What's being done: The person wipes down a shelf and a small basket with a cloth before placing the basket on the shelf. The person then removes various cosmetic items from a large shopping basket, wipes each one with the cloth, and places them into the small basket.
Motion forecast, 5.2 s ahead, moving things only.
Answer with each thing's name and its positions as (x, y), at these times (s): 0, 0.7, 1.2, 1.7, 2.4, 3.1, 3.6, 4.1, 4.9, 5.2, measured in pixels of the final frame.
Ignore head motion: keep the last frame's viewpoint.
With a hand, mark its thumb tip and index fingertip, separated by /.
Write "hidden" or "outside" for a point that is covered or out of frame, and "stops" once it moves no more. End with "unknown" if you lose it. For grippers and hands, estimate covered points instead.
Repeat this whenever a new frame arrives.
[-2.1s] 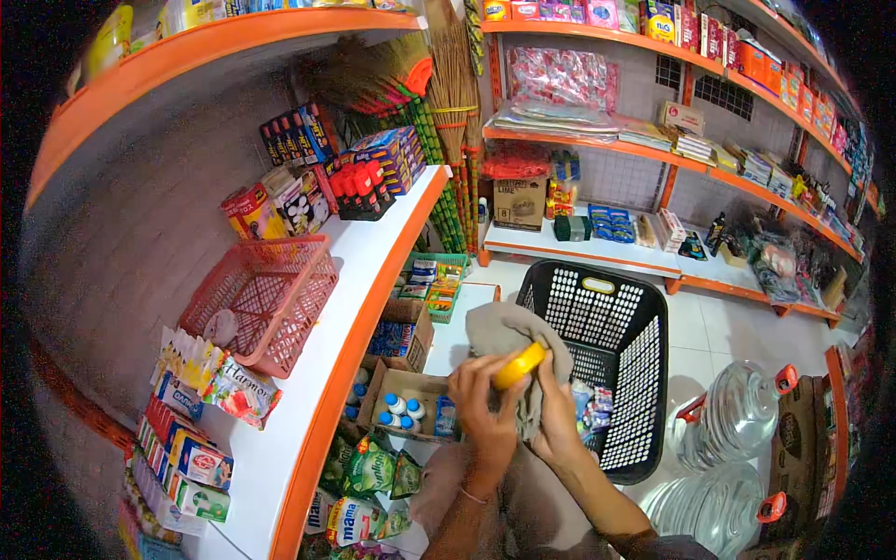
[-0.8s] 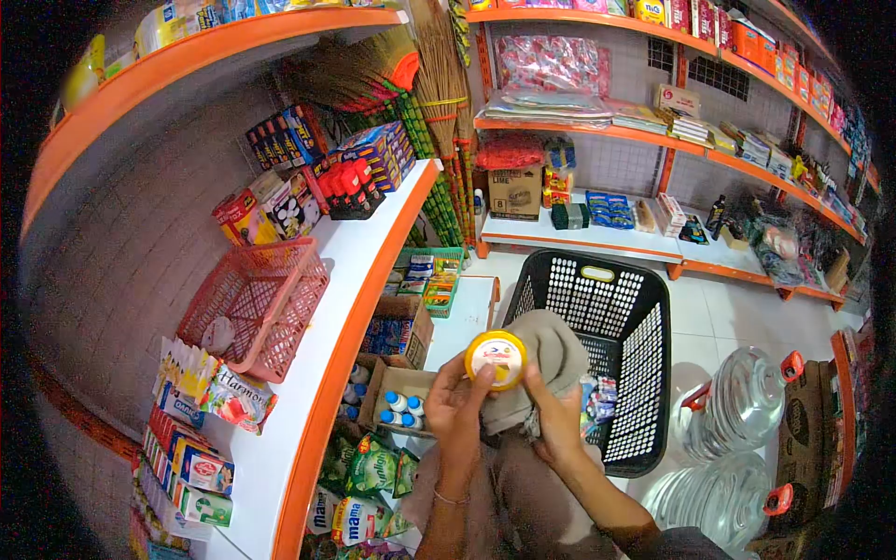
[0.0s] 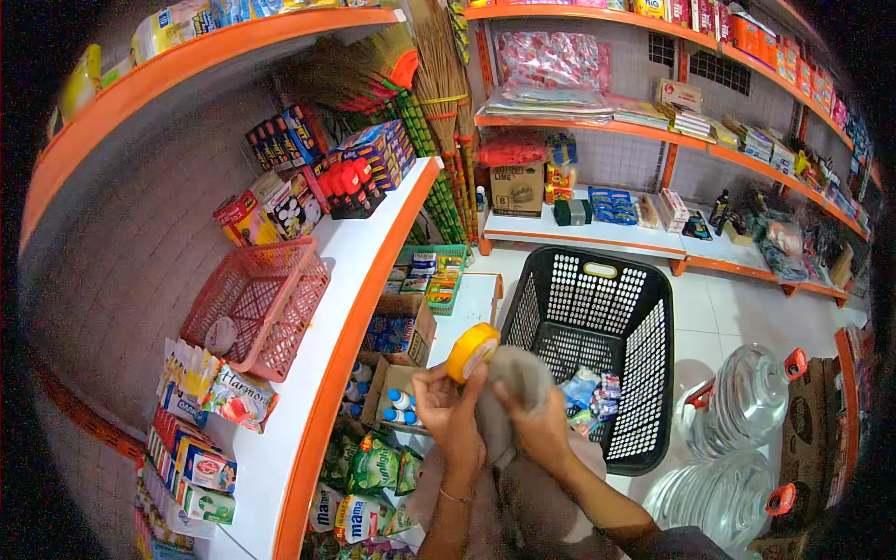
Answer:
round yellow jar: (473, 353) (500, 361) (509, 358) (511, 362) (491, 358) (218, 257) (211, 320) (216, 329) stops
grey cloth: (515, 382) (539, 369) (541, 365) (548, 362) (551, 364) (612, 423) (601, 417) stops
left hand: (481, 368)/(447, 370) (498, 372)/(463, 365) (503, 374)/(489, 359) (513, 382)/(497, 376) (481, 365)/(489, 351) (214, 264)/(201, 223) (212, 323)/(214, 304) (211, 328)/(218, 319) (219, 335)/(227, 319) (217, 332)/(222, 321)
right hand: (498, 386)/(507, 363) (517, 371)/(518, 345) (517, 379)/(524, 354) (525, 380)/(547, 339) (568, 391)/(550, 366) (622, 397)/(604, 392) (594, 394)/(586, 393) (583, 392)/(577, 388) (584, 393)/(582, 386) (587, 394)/(586, 386)

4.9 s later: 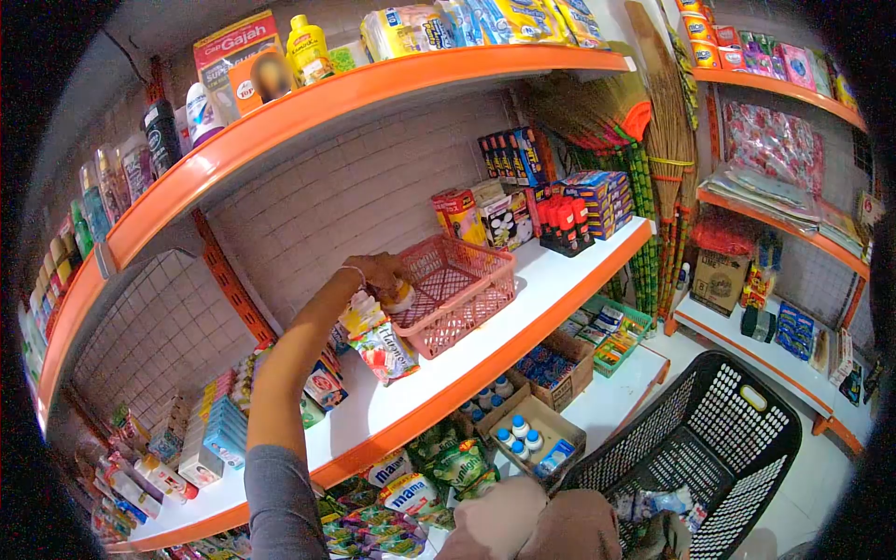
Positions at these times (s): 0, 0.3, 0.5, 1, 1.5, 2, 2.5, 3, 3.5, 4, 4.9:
grey cloth: (658, 536) (659, 538) (655, 541) (697, 531) (633, 553) (645, 544) (645, 545) (646, 506) (648, 433) (611, 452) (621, 439)
round green jar: hidden hidden hidden (625, 529) (625, 529) (627, 523) hidden hidden hidden (598, 394) (574, 392)
left hand: (396, 296)/(410, 287) (396, 294)/(404, 287) (399, 267)/(411, 257) (653, 350)/(664, 330) (633, 471)/(642, 455) (650, 470)/(659, 445) (650, 478)/(656, 457) (654, 447)/(654, 426) (630, 387)/(657, 378) (604, 377)/(654, 371) (607, 384)/(647, 375)
right hand: (664, 511)/(668, 504) (666, 513)/(672, 506) (671, 520)/(677, 512) (714, 534)/(720, 523) (616, 533)/(619, 528) (600, 537)/(609, 524) (613, 542)/(625, 531) (647, 500)/(663, 481) (661, 395)/(690, 378) (606, 456)/(632, 425) (610, 449)/(613, 421)

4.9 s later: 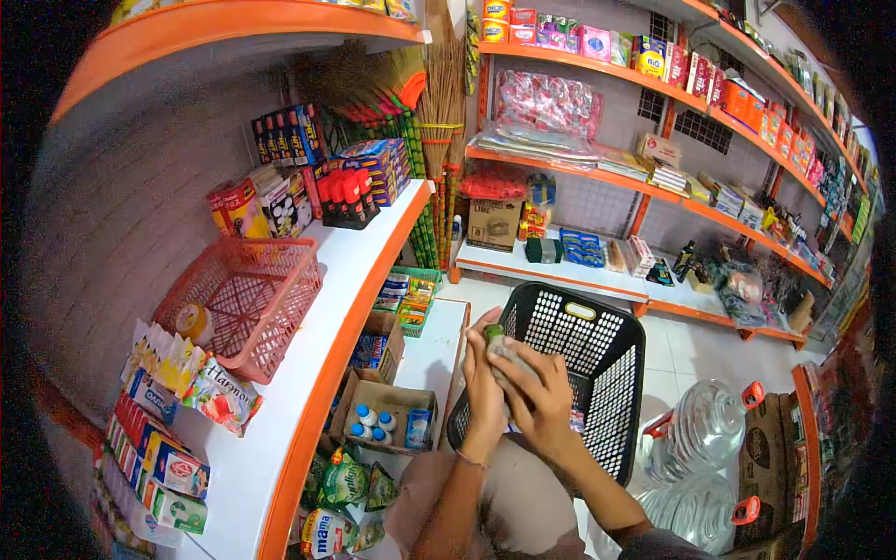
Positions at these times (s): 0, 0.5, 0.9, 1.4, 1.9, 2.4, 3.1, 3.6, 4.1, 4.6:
grey cloth: (512, 371) (505, 374) (496, 379) (505, 376) (551, 369) (531, 360) (521, 365) (499, 379) (549, 375) (526, 382)
round green jar: (494, 337) (484, 345) (492, 342) (486, 343) (527, 350) (511, 336) (492, 348) (489, 341) (509, 353) (517, 351)
left hand: (470, 331)/(498, 312) (434, 333)/(484, 303) (430, 337)/(495, 305) (452, 325)/(492, 307) (545, 353)/(533, 322) (496, 341)/(495, 295) (436, 335)/(473, 295) (429, 336)/(466, 304) (482, 331)/(500, 319) (464, 340)/(483, 326)
right hand: (504, 385)/(498, 359) (503, 387)/(490, 363) (504, 377)/(480, 356) (507, 393)/(484, 381) (559, 332)/(553, 314) (522, 371)/(515, 354) (523, 370)/(515, 363) (498, 389)/(493, 379) (551, 365)/(561, 371) (513, 378)/(520, 344)

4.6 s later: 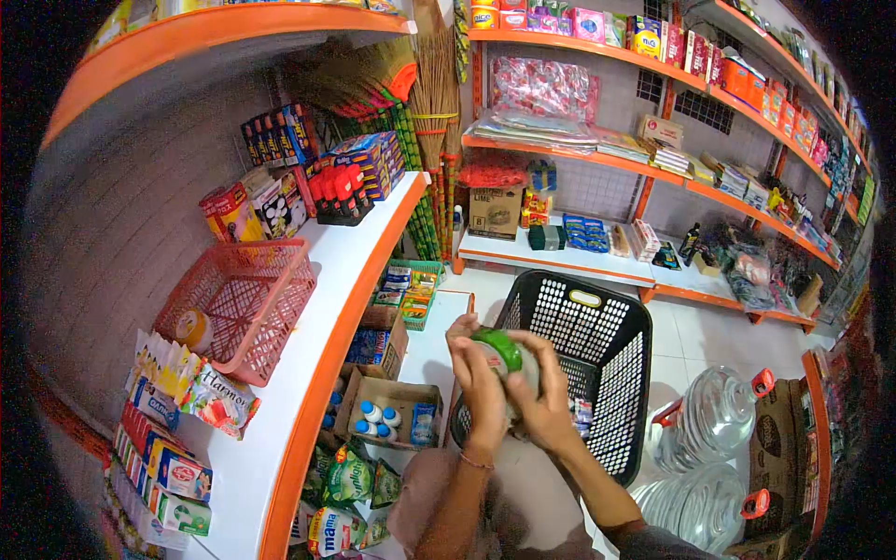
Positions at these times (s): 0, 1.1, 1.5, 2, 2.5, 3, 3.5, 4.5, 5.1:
grey cloth: (521, 378) (552, 428) (547, 438) (545, 437) (545, 433) (545, 434) (547, 434) (625, 398) (592, 425)
round green jar: (494, 353) (508, 315) (402, 212) (191, 291) (181, 314) (188, 327) (193, 324) hidden hidden
left hand: (456, 335)/(478, 320) (511, 317)/(488, 300) (379, 217)/(382, 194) (192, 292)/(173, 285) (174, 323)/(155, 314) (194, 321)/(182, 301) (194, 328)/(189, 315) (532, 396)/(523, 371) (501, 411)/(486, 404)
right hand: (507, 374)/(514, 338) (567, 410)/(556, 413) (561, 415)/(553, 421) (559, 417)/(551, 419) (556, 416)/(550, 422) (557, 416)/(550, 423) (555, 416)/(548, 422) (652, 375)/(645, 375) (586, 408)/(592, 409)

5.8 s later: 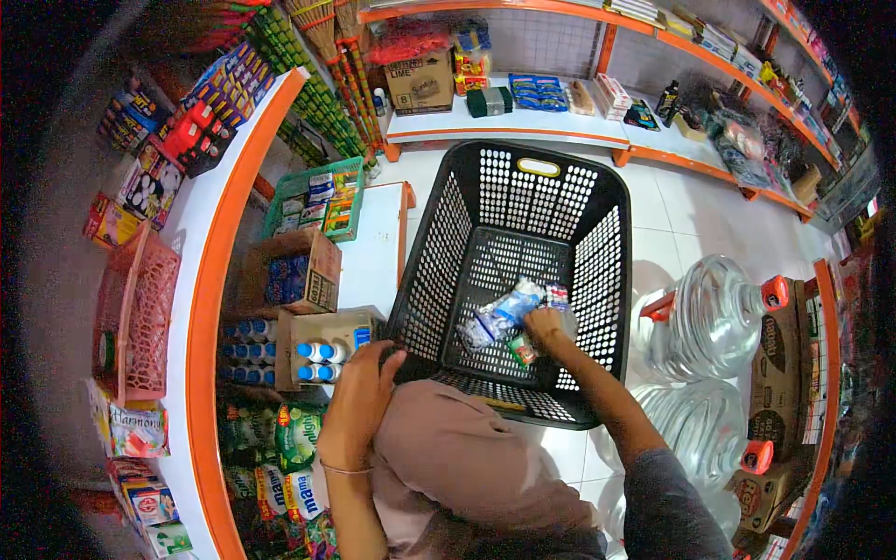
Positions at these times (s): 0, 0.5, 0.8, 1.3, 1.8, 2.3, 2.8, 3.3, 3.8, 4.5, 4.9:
grey cloth: (559, 328) (547, 299) (552, 297) (508, 336) (336, 339) (297, 274) (264, 324) (289, 342) (449, 330) (329, 352) (340, 324)
blue bag of mothballs: (511, 307) (529, 269) (512, 262) (443, 309) (338, 274) (334, 323) (295, 313) (260, 304) (324, 315) (351, 340) (351, 339)
left hand: (400, 356)/(387, 346) (397, 354)/(386, 342) (399, 356)/(386, 337) (462, 386)/(429, 317) (391, 358)/(357, 300) (378, 394)/(325, 301) (360, 392)/(329, 326) (250, 387)/(290, 326) (329, 351)/(323, 310) (381, 385)/(336, 319) (373, 376)/(347, 321)
right hand: (528, 326)/(531, 324) (541, 270)/(545, 270) (564, 244)/(550, 245) (482, 253)/(483, 263) (357, 369)/(360, 290) (322, 298)/(306, 258) (294, 356)/(259, 311) (322, 381)/(297, 338) (472, 322)/(484, 289) (349, 385)/(316, 356) (338, 329)/(326, 292)

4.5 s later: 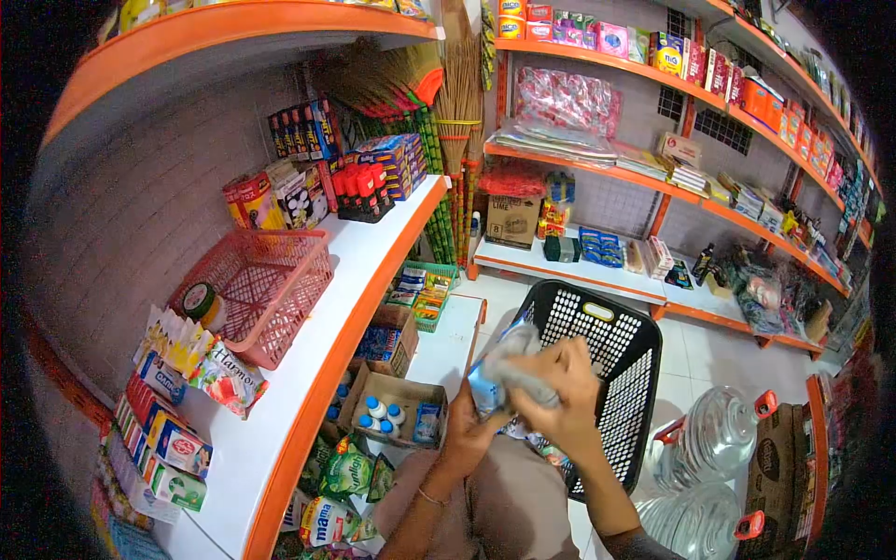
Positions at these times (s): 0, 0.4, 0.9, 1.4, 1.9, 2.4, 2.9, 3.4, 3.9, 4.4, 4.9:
grey cloth: (521, 364) (532, 351) (501, 404) (520, 353) (535, 396) (530, 411) (515, 386) (498, 370) (516, 370) (489, 423) (539, 395)
blue bag of mothballs: (490, 381) (490, 380) (460, 355) (471, 364) (452, 357) (464, 361) (471, 357) (484, 356) (463, 371) (459, 368) (455, 371)
left hand: (512, 409)/(492, 361) (512, 400)/(497, 365) (455, 373)/(474, 356) (467, 378)/(476, 360) (432, 364)/(470, 343) (436, 363)/(477, 345) (442, 365)/(476, 349) (462, 382)/(485, 365) (427, 371)/(463, 355) (420, 369)/(468, 347) (418, 369)/(458, 343)
right hand: (519, 390)/(517, 363) (524, 355)/(534, 331) (499, 433)/(496, 397) (506, 347)/(516, 325) (529, 386)/(526, 372) (516, 393)/(513, 382) (513, 415)/(514, 380) (501, 387)/(497, 350) (513, 377)/(515, 353) (511, 445)/(478, 424) (538, 416)/(532, 389)

